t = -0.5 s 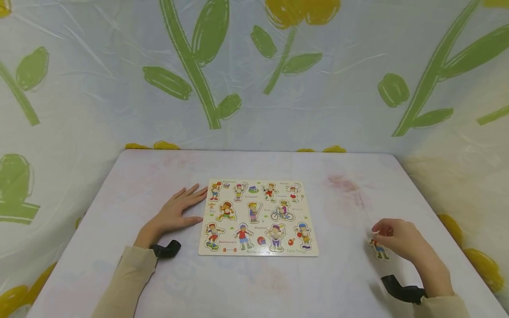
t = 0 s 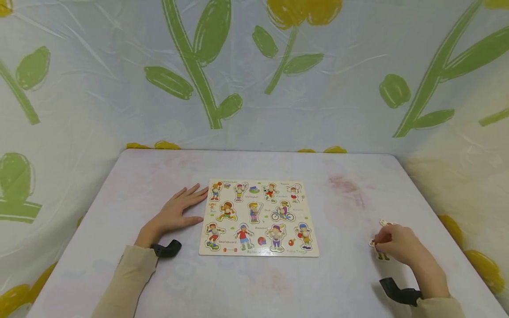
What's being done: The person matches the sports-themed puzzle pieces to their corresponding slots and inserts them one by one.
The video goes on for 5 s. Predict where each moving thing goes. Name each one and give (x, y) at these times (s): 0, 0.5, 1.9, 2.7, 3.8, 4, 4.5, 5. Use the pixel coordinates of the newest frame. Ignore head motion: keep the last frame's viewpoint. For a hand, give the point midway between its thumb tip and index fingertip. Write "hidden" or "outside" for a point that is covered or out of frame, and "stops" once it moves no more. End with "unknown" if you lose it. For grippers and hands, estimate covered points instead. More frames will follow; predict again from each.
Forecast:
blue-helmeted skater puzzle piece: (380, 246) (381, 246) (352, 219) (331, 205) (288, 203) (279, 208) (257, 221) (245, 234)
right hand: (385, 244) (386, 244) (360, 218) (337, 205) (294, 202) (284, 206) (262, 221) (251, 233)

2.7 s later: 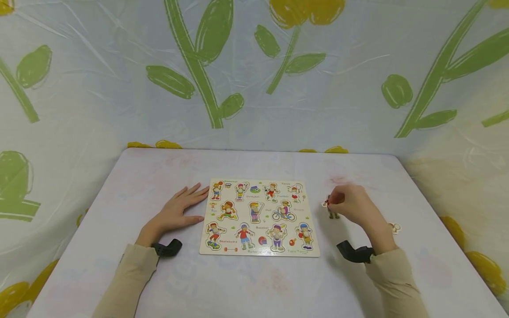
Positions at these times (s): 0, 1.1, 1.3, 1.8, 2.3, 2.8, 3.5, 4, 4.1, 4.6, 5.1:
blue-helmeted skater puzzle piece: (332, 206) (289, 203) (280, 208) (258, 221) (246, 234) stops
right hand: (339, 206) (295, 202) (285, 206) (263, 221) (252, 233) (251, 236) (250, 236) (249, 234) (250, 232) (269, 222) (295, 215)

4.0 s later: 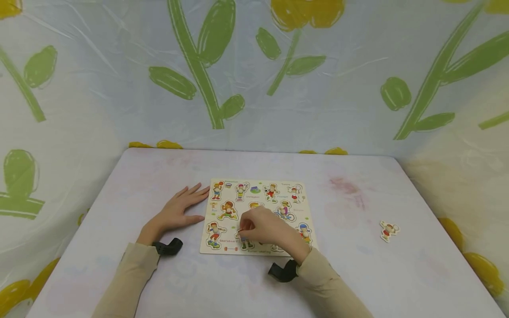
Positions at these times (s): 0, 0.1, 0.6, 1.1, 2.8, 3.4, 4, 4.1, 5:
small red-and-white athlete puzzle piece: (387, 231) (387, 231) (387, 231) (387, 231) (385, 231) (385, 230) (375, 221) (373, 219) (346, 200)
right hand: (249, 234) (251, 232) (269, 222) (295, 215) (395, 227) (394, 230) (384, 221) (382, 219) (354, 200)

